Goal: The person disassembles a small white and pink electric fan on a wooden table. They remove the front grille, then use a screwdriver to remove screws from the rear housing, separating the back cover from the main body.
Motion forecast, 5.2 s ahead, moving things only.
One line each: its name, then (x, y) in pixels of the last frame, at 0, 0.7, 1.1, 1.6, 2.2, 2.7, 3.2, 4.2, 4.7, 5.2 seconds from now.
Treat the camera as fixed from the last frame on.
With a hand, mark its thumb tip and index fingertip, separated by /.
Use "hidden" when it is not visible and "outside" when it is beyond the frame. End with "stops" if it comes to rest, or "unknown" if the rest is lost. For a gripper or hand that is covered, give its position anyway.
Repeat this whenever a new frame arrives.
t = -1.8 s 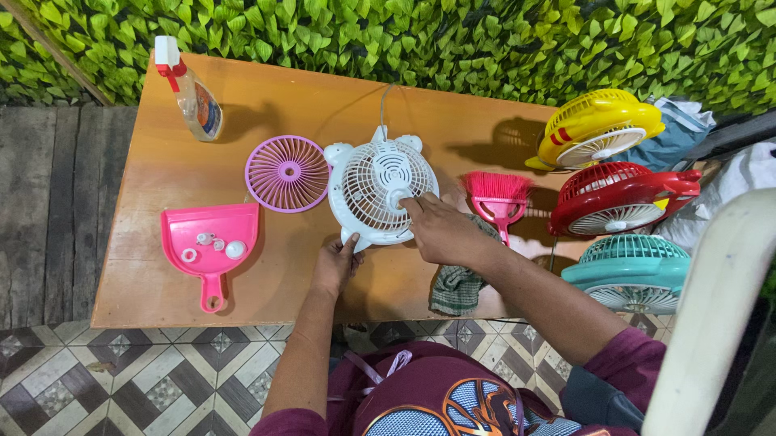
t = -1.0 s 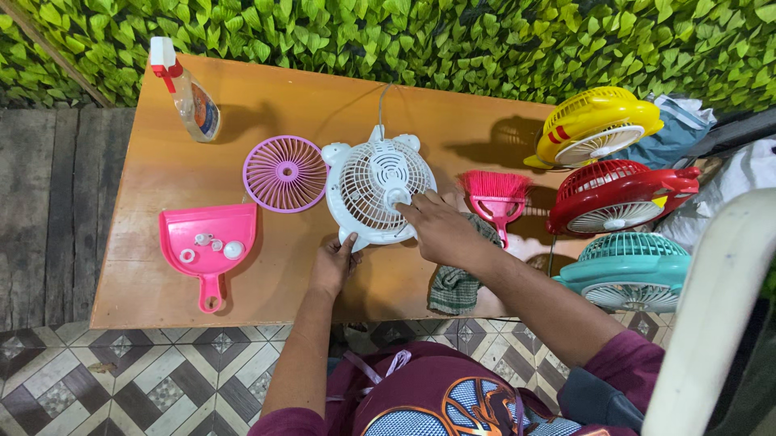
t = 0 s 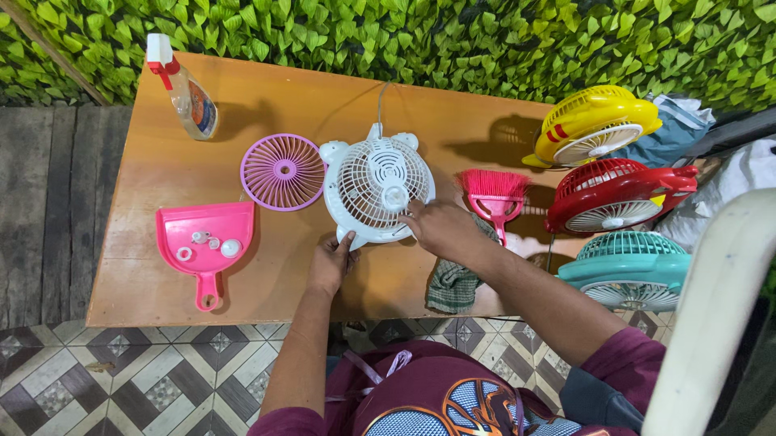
yellow and black screwdriver: hidden hidden hidden hidden hidden hidden hidden (425, 223) (419, 228) (403, 230)
left hand: (353, 233)/(356, 250) (352, 233)/(356, 251) (353, 233)/(356, 251) (353, 232)/(357, 250) (353, 233)/(356, 250) (354, 232)/(357, 251) (348, 233)/(357, 248) (350, 206)/(347, 210) (350, 203)/(346, 210) (349, 213)/(345, 218)
right hand: (404, 224)/(412, 207) (406, 227)/(402, 198) (407, 232)/(395, 191) (406, 227)/(406, 201) (400, 229)/(406, 206) (405, 224)/(396, 192) (403, 224)/(402, 195) (415, 227)/(422, 206) (409, 232)/(414, 211) (397, 232)/(397, 219)

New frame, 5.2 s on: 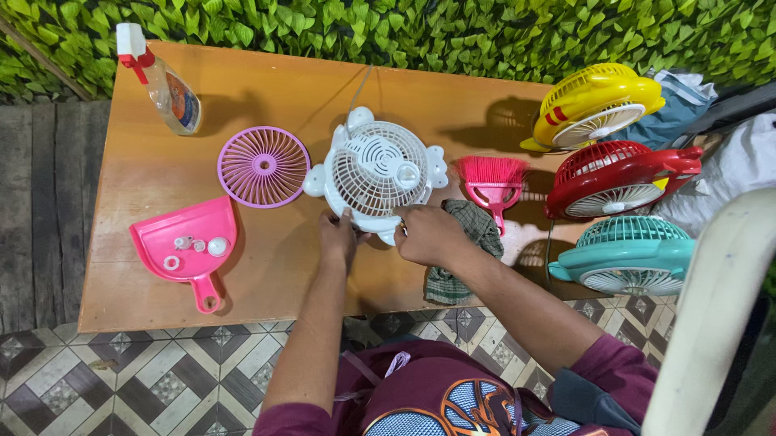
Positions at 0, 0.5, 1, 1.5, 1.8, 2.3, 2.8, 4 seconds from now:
yellow and black screwdriver: (401, 226) (418, 220) (419, 213) hidden hidden hidden (418, 216) (452, 211)
left hand: (348, 208)/(343, 212) (358, 212)/(355, 217) (353, 219)/(352, 229) (352, 220)/(352, 229) (352, 222)/(352, 231) (353, 221)/(353, 232) (355, 222)/(354, 230) (340, 202)/(340, 214)
right hand: (395, 229)/(396, 215) (422, 214)/(426, 198) (420, 217)/(430, 207) (424, 224)/(417, 197) (424, 224)/(419, 195) (421, 225)/(421, 195) (423, 224)/(428, 193) (450, 201)/(452, 205)

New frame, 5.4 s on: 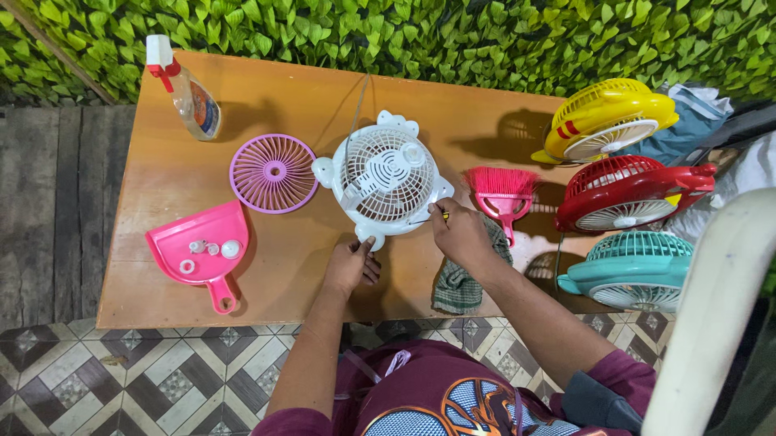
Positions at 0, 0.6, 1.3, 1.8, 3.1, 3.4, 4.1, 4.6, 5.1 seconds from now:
yellow and black screwdriver: (438, 217) (419, 213) (421, 212) hidden hidden hidden (427, 210) stops
right hand: (431, 209)/(436, 208) (417, 213)/(424, 210) (421, 212)/(433, 200) (419, 215)/(431, 203) (422, 219)/(431, 206) (422, 214)/(427, 190) stops

